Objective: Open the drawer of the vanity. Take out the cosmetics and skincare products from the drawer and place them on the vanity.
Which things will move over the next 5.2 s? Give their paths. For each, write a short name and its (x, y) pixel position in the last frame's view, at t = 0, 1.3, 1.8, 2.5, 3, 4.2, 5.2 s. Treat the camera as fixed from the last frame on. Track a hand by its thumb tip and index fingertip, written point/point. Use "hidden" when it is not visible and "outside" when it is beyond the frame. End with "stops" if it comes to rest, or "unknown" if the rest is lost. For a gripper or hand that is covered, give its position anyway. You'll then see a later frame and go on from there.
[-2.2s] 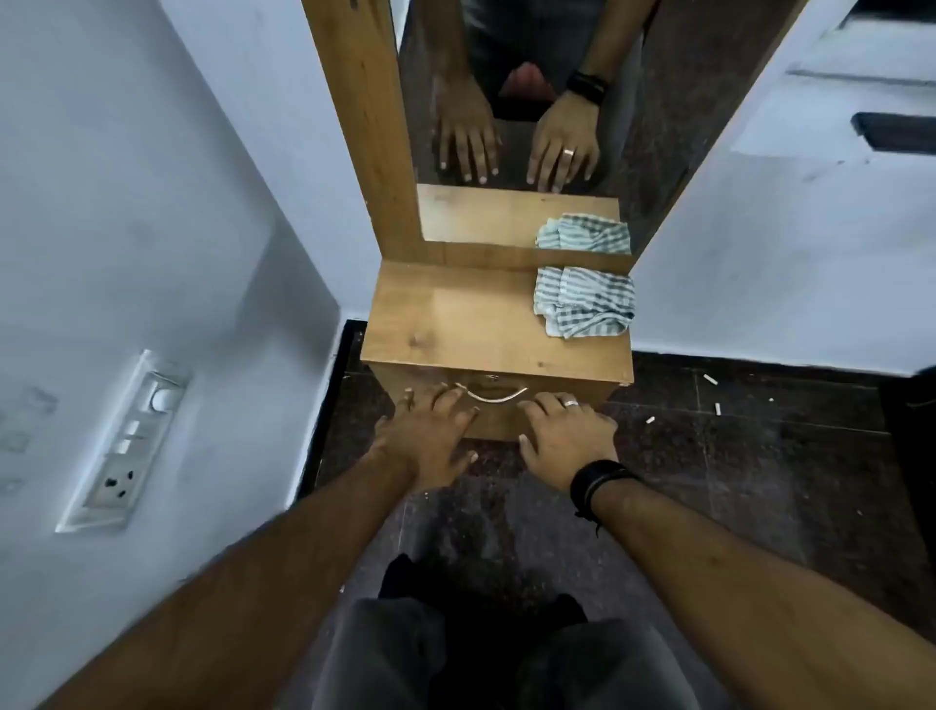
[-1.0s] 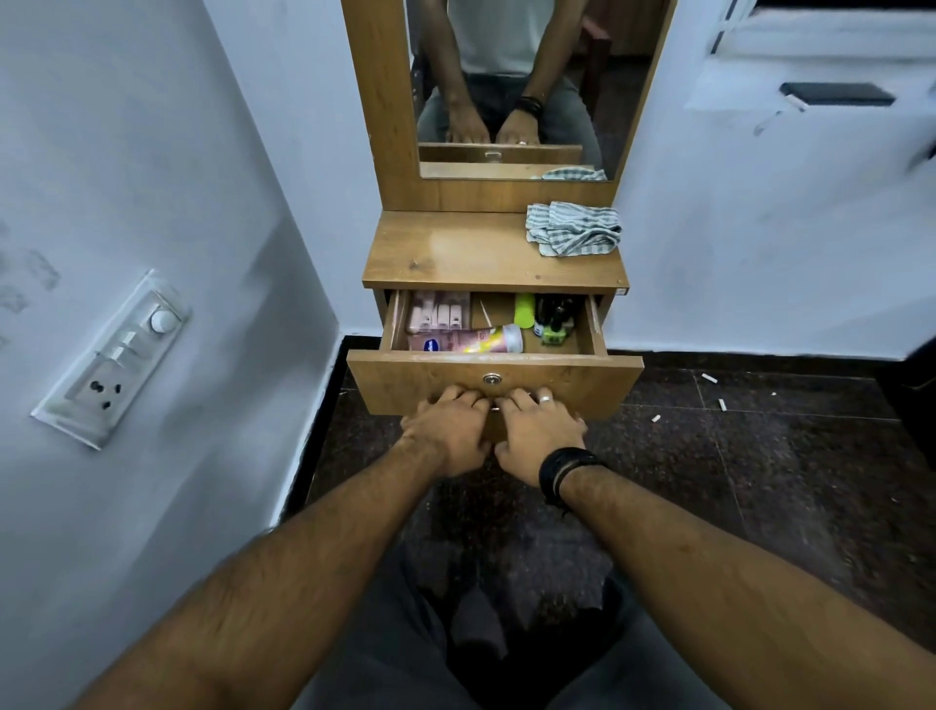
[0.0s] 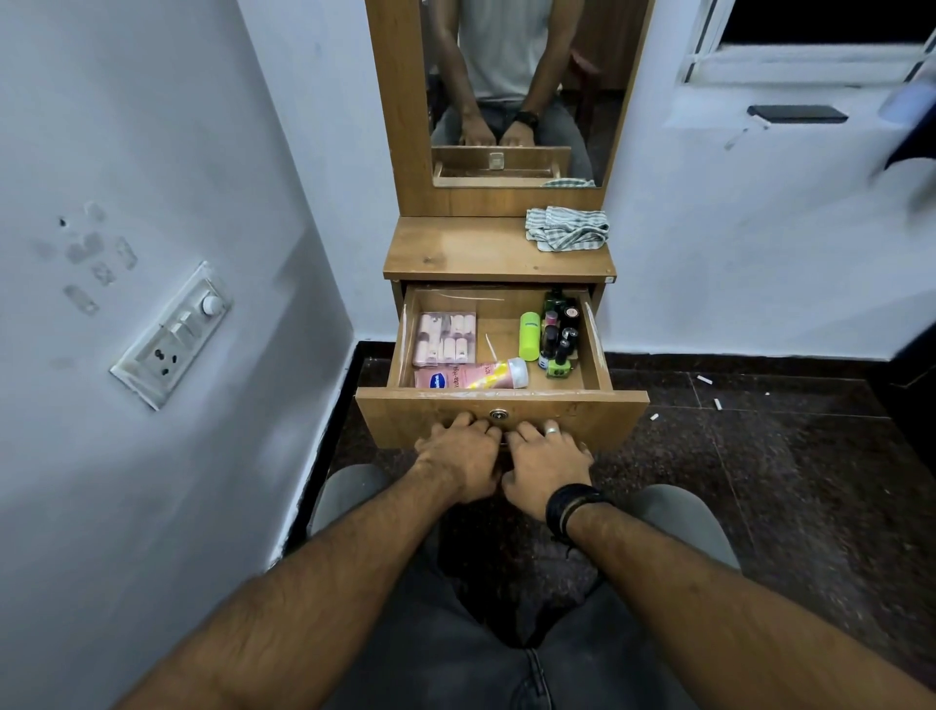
clear pack of pink lipsticks: (446, 338) (446, 338) (446, 338) (445, 318) (435, 255) (420, 220) (421, 217)
left hand: (499, 475)/(490, 445) (475, 336)/(463, 346) (452, 340)/(447, 343) (451, 340)/(441, 334) (428, 295)/(417, 261) (397, 242)/(396, 234) (450, 284)/(444, 277)
right hand: (507, 477)/(512, 455) (489, 352)/(480, 358) (461, 339)/(464, 339) (461, 327)/(459, 330) (467, 264)/(454, 268) (454, 245)/(447, 233) (464, 277)/(461, 269)

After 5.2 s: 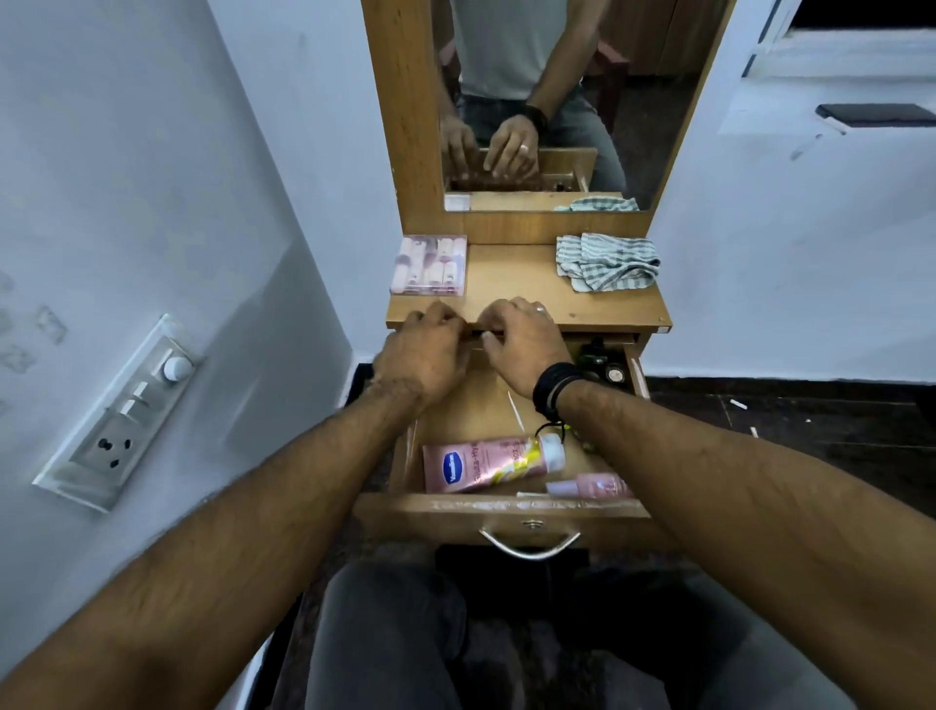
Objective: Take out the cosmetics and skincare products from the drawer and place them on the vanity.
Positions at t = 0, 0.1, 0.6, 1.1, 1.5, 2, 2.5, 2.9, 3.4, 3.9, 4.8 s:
pink Vaseline lotion tube: (490, 463) (490, 463) (494, 463) (457, 281) (404, 234) (398, 235) (397, 237) stops
neon green roll-on bottle: (560, 402) (560, 402) (560, 402) (560, 402) (560, 402) (560, 402) (560, 402) (560, 402) (560, 402) (570, 391) (474, 299)
left hand: (469, 344)/(460, 330) (484, 387)/(481, 370) (489, 431)/(485, 425) (461, 379)/(446, 370) (407, 293)/(384, 255) (403, 291)/(381, 265) (401, 297)/(368, 270) (478, 373)/(475, 370) (545, 413)/(541, 412) (582, 402)/(554, 414) (471, 314)/(446, 297)
right hand: (486, 334)/(482, 322) (492, 371)/(493, 377) (517, 476)/(517, 444) (460, 354)/(504, 314) (398, 286)/(418, 263) (404, 289)/(416, 267) (409, 294)/(438, 261) (483, 373)/(487, 357) (566, 414)/(566, 414) (592, 408)/(593, 414) (472, 323)/(478, 306)

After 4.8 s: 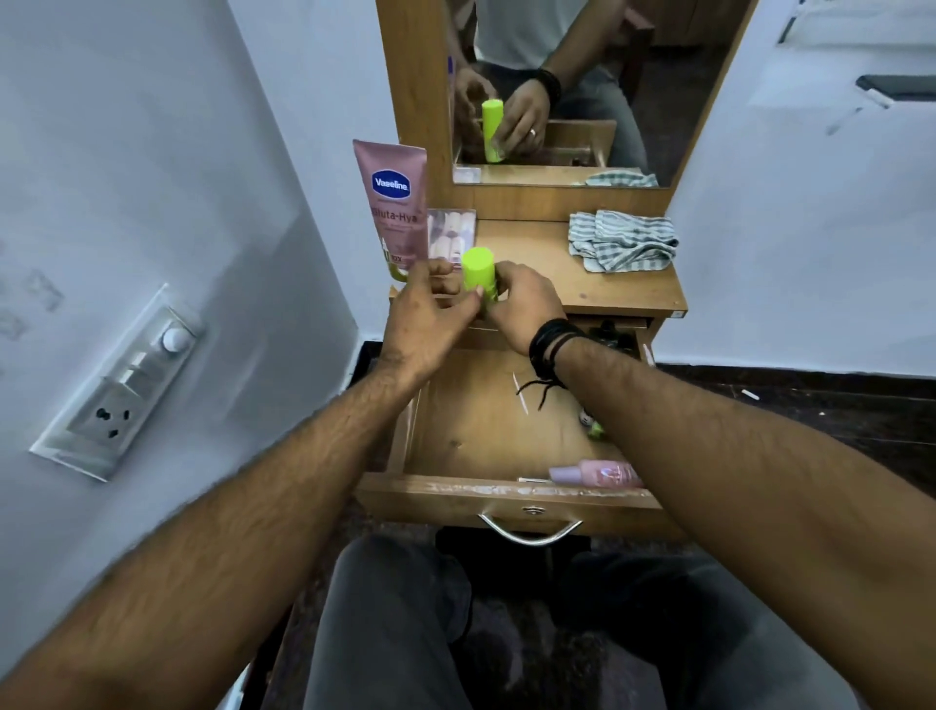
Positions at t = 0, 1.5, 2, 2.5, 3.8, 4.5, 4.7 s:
neon green roll-on bottle: (480, 275) (462, 254) stops
lime green nail polish: (595, 427) (595, 427) (595, 427) (615, 422) (549, 215) (533, 198) (534, 198)
beige nail polish: hidden hidden (631, 417) (631, 404) (571, 208) (554, 206) (552, 207)
left hand: (475, 291)/(451, 273) (502, 312)/(501, 303) (598, 406)/(601, 389) (624, 417)/(608, 389) (550, 197)/(534, 194) (526, 177)/(517, 173) (524, 177)/(516, 170)
right hand: (477, 301)/(484, 284) (526, 293)/(532, 272) (635, 397)/(623, 386) (632, 405)/(624, 387) (575, 191)/(584, 186) (562, 178)/(565, 180) (558, 177)/(562, 174)

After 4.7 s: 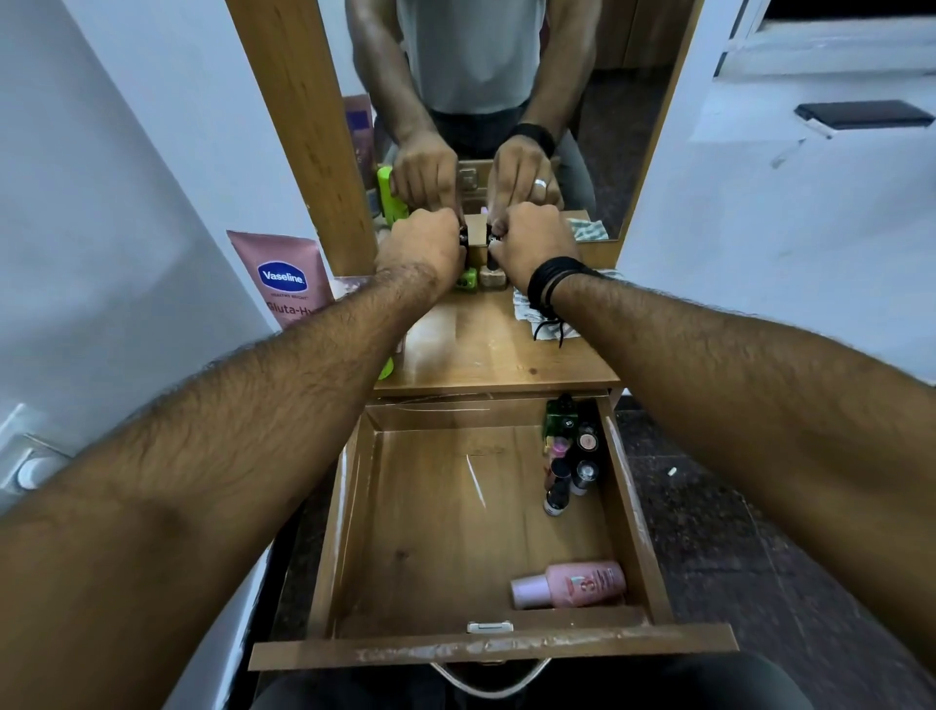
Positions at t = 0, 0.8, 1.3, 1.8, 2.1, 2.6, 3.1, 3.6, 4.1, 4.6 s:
lavender nail polish with black cap: (557, 490) (557, 490) (557, 490) (557, 490) (554, 505) (493, 402) (462, 294) stops
white nail polish with silver cap: (584, 477) (584, 477) (584, 477) (584, 477) (577, 491) (540, 404) (497, 293) (483, 290) stops
left hand: (456, 243)/(448, 234) (484, 275)/(477, 260) (565, 473)/(553, 467) (568, 498)/(563, 473) (562, 509)/(554, 481) (499, 383)/(491, 362) (454, 268)/(447, 248) (453, 260)/(458, 244) (455, 261)/(457, 248) (551, 440)/(540, 425)
right hand: (495, 239)/(500, 234) (540, 259)/(536, 244) (601, 464)/(599, 457) (587, 492)/(594, 477) (582, 489)/(584, 479) (544, 399)/(548, 389) (499, 279)/(499, 275) (484, 266)/(484, 261) (487, 277)/(497, 266) (583, 424)/(579, 408)

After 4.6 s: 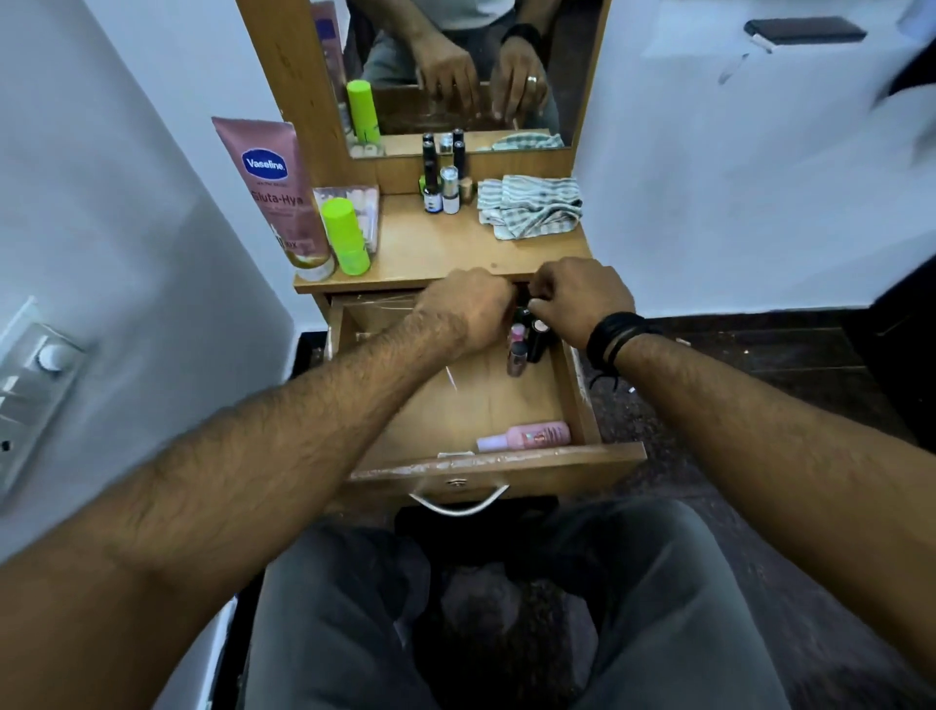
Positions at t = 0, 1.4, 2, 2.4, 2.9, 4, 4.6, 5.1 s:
brownish nail polish with black cap: (516, 359) (491, 327) (436, 203) stops
black lipstick with rose-gold top: (538, 338) (536, 332) (471, 198) (467, 196) (468, 194) (468, 185) stops
left hand: (505, 315)/(497, 308) (497, 318)/(486, 294) (437, 189)/(432, 174) (434, 193)/(431, 179) (433, 192)/(431, 180) (509, 327)/(508, 321) (520, 340)/(515, 323) (521, 342)/(515, 325)
right hand: (534, 304)/(532, 293) (529, 308)/(536, 300) (480, 173)/(473, 172) (471, 164)/(464, 161) (471, 168)/(468, 161) (553, 324)/(552, 305) (545, 332)/(549, 328) (537, 332)/(541, 324)

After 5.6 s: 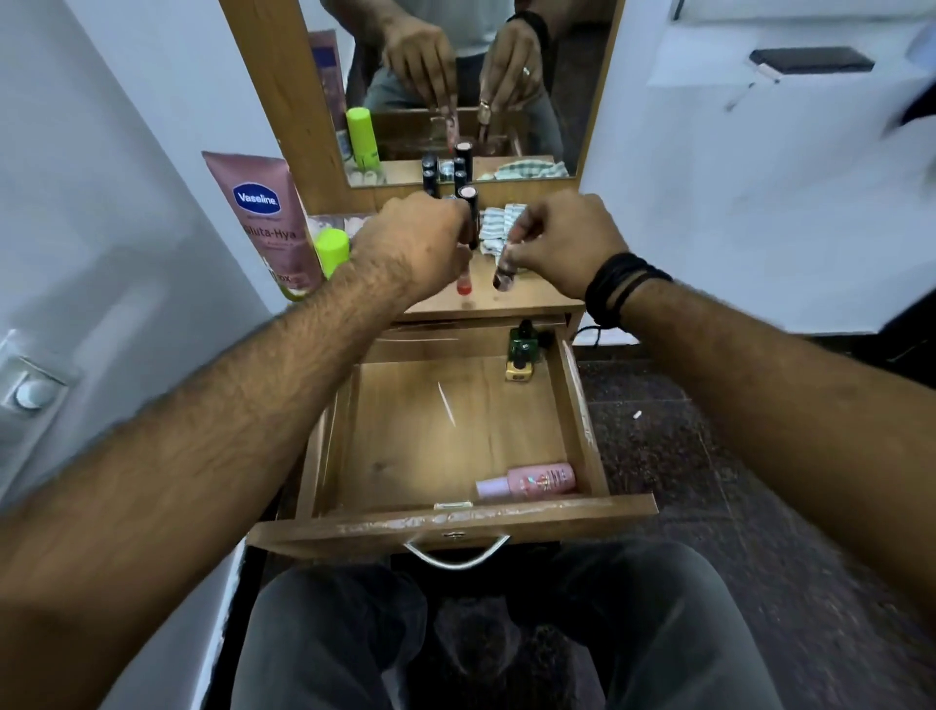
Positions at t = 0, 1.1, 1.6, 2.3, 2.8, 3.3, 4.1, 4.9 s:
pink and red lip balm: (464, 275) (439, 249) (438, 246) (439, 236) (439, 236) (439, 236) (439, 236) hidden
gold patterned lipstick: (505, 269) (454, 238) stops
small amber bottle with black cap: (519, 365) (519, 365) (519, 365) (519, 365) (519, 365) (527, 366) (494, 393) (442, 267)
dark green translucent bottle: (522, 341) (522, 341) (522, 341) (522, 341) (522, 341) (532, 339) (521, 366) (487, 260)
left hand: (466, 247)/(463, 231) (435, 214)/(432, 205) (432, 217)/(428, 203) (495, 322)/(499, 307) (512, 370)/(525, 345) (516, 367)/(517, 348) (494, 376)/(490, 362) (441, 225)/(440, 216)
right hand: (512, 255)/(515, 253) (458, 223)/(461, 217) (463, 230)/(461, 220) (531, 290)/(529, 280) (534, 335)/(523, 322) (531, 343)/(522, 332) (527, 348)/(523, 345) (500, 220)/(497, 221)

